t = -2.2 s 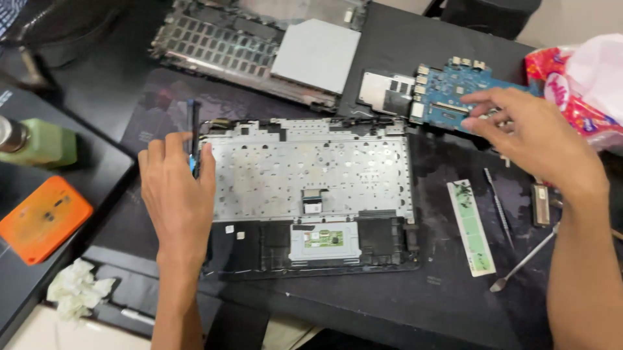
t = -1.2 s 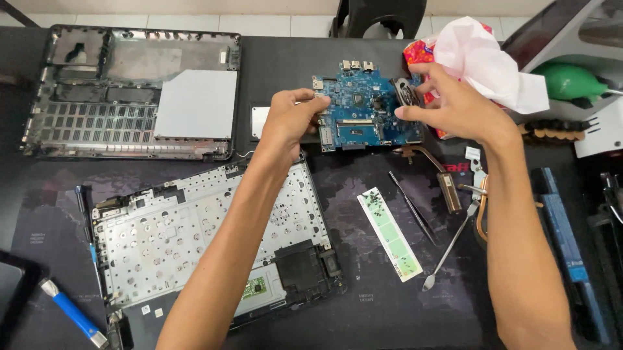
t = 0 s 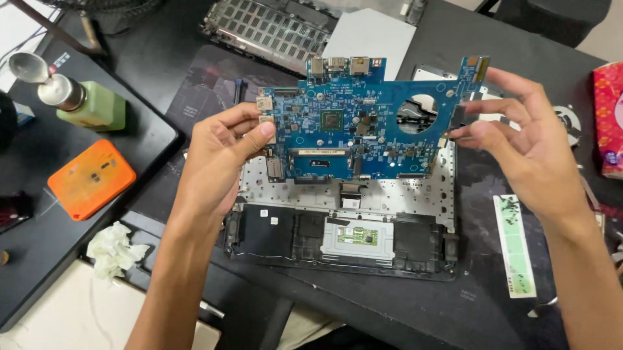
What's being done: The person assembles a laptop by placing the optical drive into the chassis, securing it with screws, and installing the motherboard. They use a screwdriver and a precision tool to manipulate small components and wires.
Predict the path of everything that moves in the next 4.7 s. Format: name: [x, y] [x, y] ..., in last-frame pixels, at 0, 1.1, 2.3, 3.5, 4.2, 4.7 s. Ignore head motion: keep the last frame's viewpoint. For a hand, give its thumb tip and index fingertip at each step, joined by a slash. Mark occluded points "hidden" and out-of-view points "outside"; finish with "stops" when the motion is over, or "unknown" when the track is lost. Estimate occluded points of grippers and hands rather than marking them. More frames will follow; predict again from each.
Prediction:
blue laptop motherboard: [365, 124] [309, 129] [310, 138] [307, 140] stops
left hand: [274, 129]/[278, 119] [249, 128]/[239, 125] [249, 133]/[239, 129] [249, 133]/[240, 132] [247, 135]/[237, 131] [266, 111]/[257, 98]
right hand: [476, 128]/[489, 74] [383, 135]/[396, 85] [391, 136]/[400, 90] [375, 142]/[384, 105] stops

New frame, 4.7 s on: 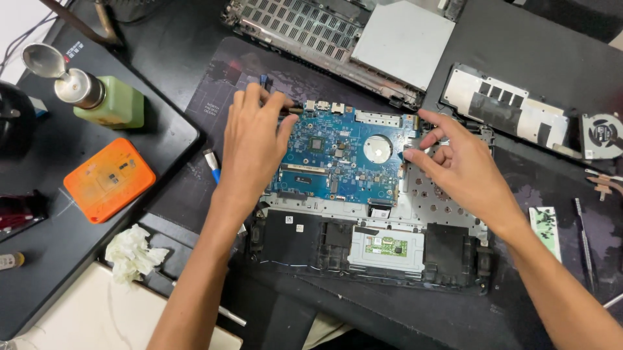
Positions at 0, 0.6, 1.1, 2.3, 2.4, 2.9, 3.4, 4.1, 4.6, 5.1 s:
blue laptop motherboard: [338, 154] [338, 157] [337, 159] [363, 179] stops
black and blue precision screwdriver: [263, 82] [263, 82] [263, 82] [242, 113] [229, 109] [390, 157] stops
black tweezers: [584, 243] [584, 243] [584, 243] [584, 243] [584, 243] [584, 243] [584, 243] outside outside outside
left hand: [293, 117]/[284, 102] [279, 94]/[272, 94] [271, 139]/[268, 119] [242, 138]/[238, 116] [233, 133]/[227, 112] [263, 139]/[253, 121] [317, 151]/[306, 139] [574, 230]/[579, 217] [566, 229]/[565, 226] [572, 226]/[579, 221]
right hand: [407, 158]/[421, 115] [410, 154]/[426, 117] [414, 159]/[422, 127] [482, 208]/[500, 184] [484, 210]/[501, 183] [498, 213]/[507, 181] [566, 245]/[566, 225] outside outside [622, 240]/outside

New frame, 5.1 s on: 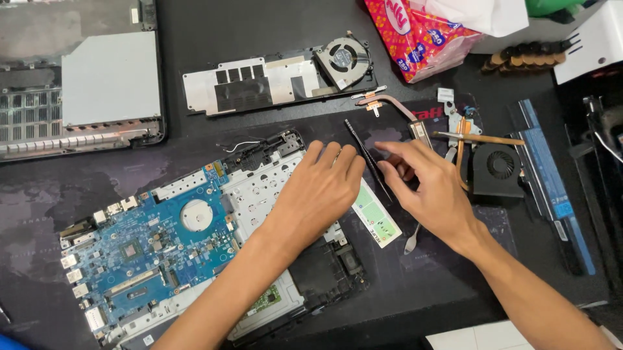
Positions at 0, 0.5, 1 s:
left hand: [343, 180]/[345, 172] [341, 184]/[354, 168] [313, 183]/[307, 182]
right hand: [384, 168]/[380, 144] [371, 183]/[367, 166] [387, 164]/[383, 155]

